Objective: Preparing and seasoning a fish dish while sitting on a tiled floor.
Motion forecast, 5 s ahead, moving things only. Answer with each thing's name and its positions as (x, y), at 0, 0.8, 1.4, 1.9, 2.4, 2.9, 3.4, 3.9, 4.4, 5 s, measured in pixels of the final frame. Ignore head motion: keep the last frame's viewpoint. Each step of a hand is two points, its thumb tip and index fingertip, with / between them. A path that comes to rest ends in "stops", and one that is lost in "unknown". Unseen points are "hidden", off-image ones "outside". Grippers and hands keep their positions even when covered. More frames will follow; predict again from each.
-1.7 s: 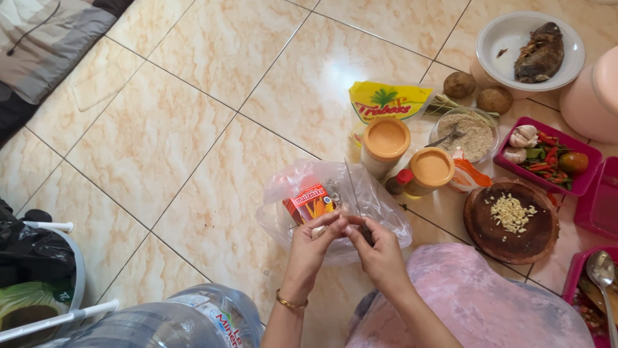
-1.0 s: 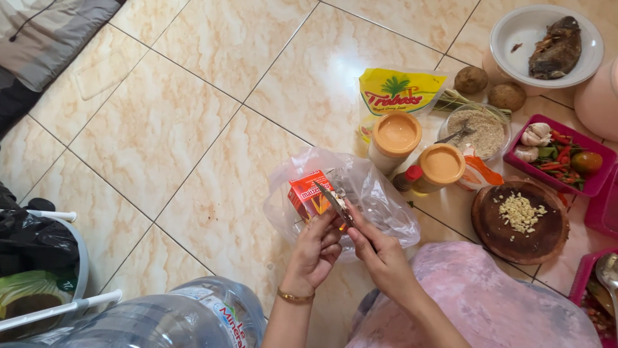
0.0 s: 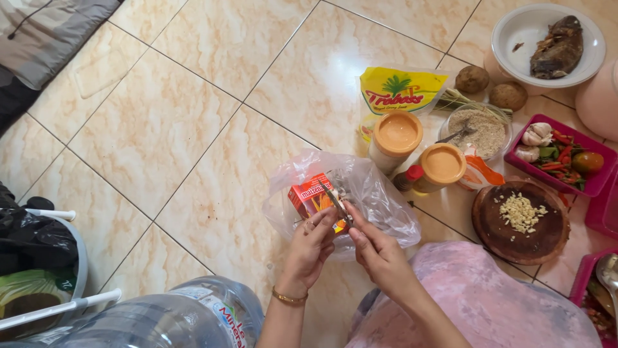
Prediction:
small dark-handled knife: (348, 218) (348, 229) (347, 226) (353, 225) (350, 218) (367, 222) (347, 228) (359, 232) (351, 226) (361, 226)
garlic clove: (338, 208) (336, 209) (338, 213) (340, 209) (339, 214) (342, 220) (333, 219) (339, 217) stops
left hand: (330, 214)/(341, 212) (329, 216)/(340, 210) (331, 220)/(342, 217) (331, 216)/(339, 217) (335, 218)/(345, 218) (333, 221)/(346, 222) (330, 220)/(339, 225) (331, 217)/(342, 216) stops
right hand: (353, 234)/(347, 205) (358, 245)/(352, 207) (358, 242)/(348, 211) (362, 240)/(349, 208) (362, 235)/(350, 209) (374, 224)/(359, 206) (352, 241)/(344, 210) (365, 229)/(348, 211) (360, 238)/(347, 209) (369, 228)/(353, 209)

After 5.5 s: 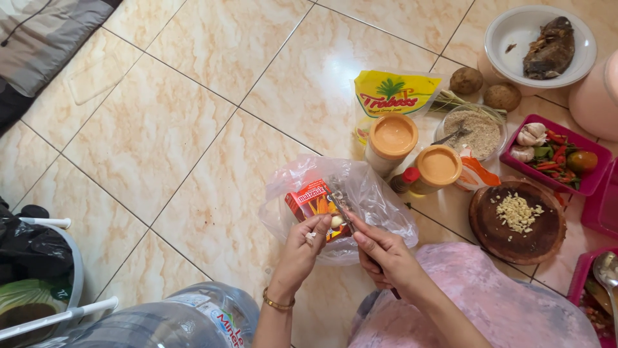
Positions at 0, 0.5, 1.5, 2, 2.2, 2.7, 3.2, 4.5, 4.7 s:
small dark-handled knife: (358, 237) (350, 225) (361, 228) (365, 227) (364, 231) (359, 228) (521, 248) (341, 243) (343, 238)
garlic clove: (336, 221) (341, 212) (342, 211) (334, 213) (331, 215) (325, 213) (502, 233) (515, 250) (515, 250)
left hand: (328, 219)/(341, 221) (339, 221)/(341, 211) (341, 220)/(343, 209) (330, 216)/(340, 211) (325, 217)/(332, 200) (322, 218)/(322, 209) (512, 229)/(506, 215) (320, 233)/(323, 218) (322, 233)/(331, 227)
right hand: (362, 236)/(347, 213) (354, 238)/(349, 209) (370, 226)/(352, 212) (373, 226)/(357, 210) (368, 227)/(356, 209) (355, 236)/(361, 210) (509, 249)/(500, 237) (347, 254)/(347, 221) (348, 250)/(341, 225)

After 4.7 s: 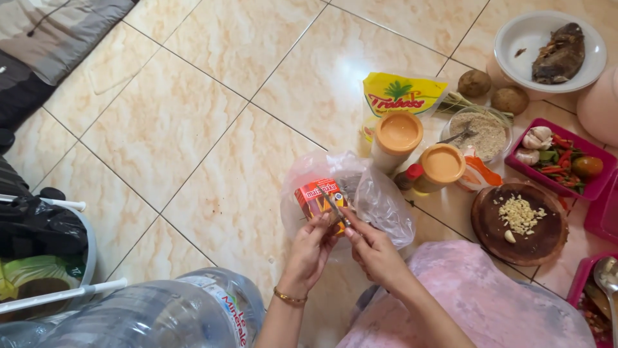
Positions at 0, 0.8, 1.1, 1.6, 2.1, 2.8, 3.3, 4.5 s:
small dark-handled knife: (345, 221) (357, 223) (354, 224) (356, 234) (357, 237) (368, 239) (364, 237) (350, 225)
garlic clove: (333, 214) (343, 210) (341, 210) (341, 209) (341, 215) (347, 215) (336, 216) (344, 219)
left hand: (324, 217)/(333, 212) (337, 216)/(341, 205) (336, 215)/(339, 205) (338, 219)/(339, 207) (333, 219)/(340, 210) (335, 221)/(344, 210) (326, 222)/(332, 209) (337, 225)/(341, 214)
right hand: (348, 233)/(343, 209) (360, 226)/(353, 206) (355, 232)/(349, 207) (360, 227)/(352, 208) (361, 230)/(348, 211) (370, 225)/(356, 210) (363, 229)/(353, 220) (354, 246)/(354, 216)

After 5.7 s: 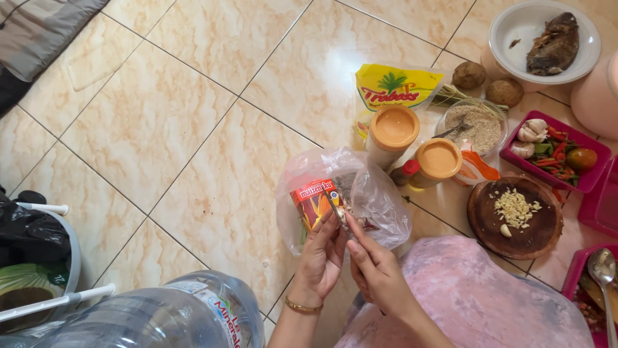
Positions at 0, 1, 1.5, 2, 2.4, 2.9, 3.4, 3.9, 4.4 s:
small dark-handled knife: (345, 226) (343, 220) (357, 234) (364, 239) (371, 251) (344, 228) (356, 236) (354, 231) (360, 237)
right hand: (352, 247)/(347, 217) (350, 242)/(351, 211) (362, 239)/(351, 213) (373, 230)/(354, 212) (368, 231)/(360, 211) (350, 245)/(342, 216) (357, 241)/(349, 214) (358, 240)/(348, 212) (367, 234)/(351, 212)

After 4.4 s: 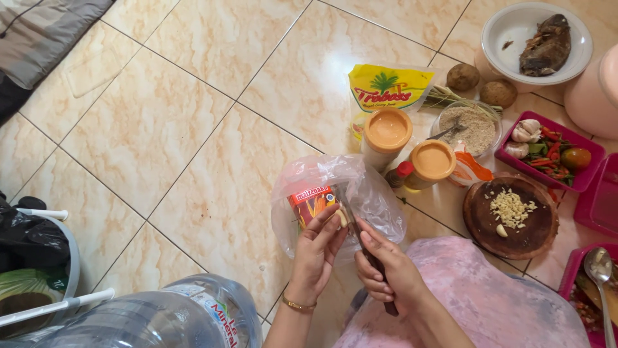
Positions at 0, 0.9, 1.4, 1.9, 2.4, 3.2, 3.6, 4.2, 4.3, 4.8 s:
small dark-handled knife: (359, 240) (354, 237) (346, 208) (336, 214) (552, 286) (561, 243) (564, 232) (570, 254) (571, 255) (566, 259)
garlic clove: (341, 217) (317, 219) (315, 222) hidden hidden hidden hidden (542, 218) (543, 217) (551, 214)
left hand: (332, 220)/(336, 208) (339, 216)/(311, 214) (302, 204)/(323, 211) (309, 219)/(317, 221) (454, 251)/(451, 233) (528, 234)/(536, 226) (531, 227)/(538, 218) (537, 227)/(537, 221) (538, 226)/(536, 221) (536, 228)/(542, 213)
right hand: (367, 237)/(350, 215) (354, 249)/(365, 214) (342, 228)/(357, 222) (338, 223)/(350, 206) (545, 291)/(539, 277) (547, 247)/(562, 248) (558, 238)/(568, 236) (577, 272)/(572, 259) (577, 273)/(570, 261) (569, 273)/(565, 261)

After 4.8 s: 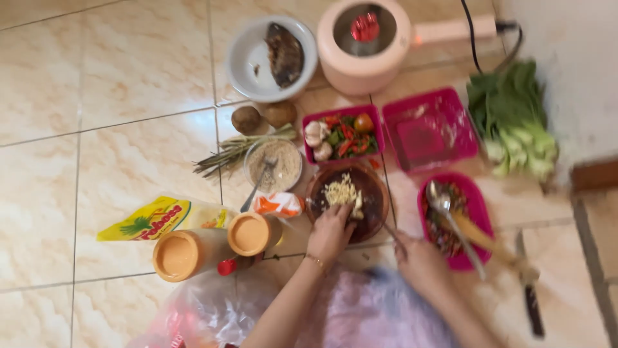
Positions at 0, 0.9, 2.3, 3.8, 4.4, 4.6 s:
small dark-handled knife: (390, 231) (384, 235) (376, 242) (374, 244) (374, 244) (370, 237)
garlic clove: (357, 203) (354, 214) hidden (362, 216) stops
left hand: (354, 223)/(352, 206) (352, 220)/(352, 212) (358, 222)/(355, 221) stops
right hand: (396, 245)/(392, 231) (391, 257)/(390, 240) (385, 268)/(383, 247) (380, 262)/(380, 247) (382, 263)/(380, 249) (380, 264)/(378, 243)

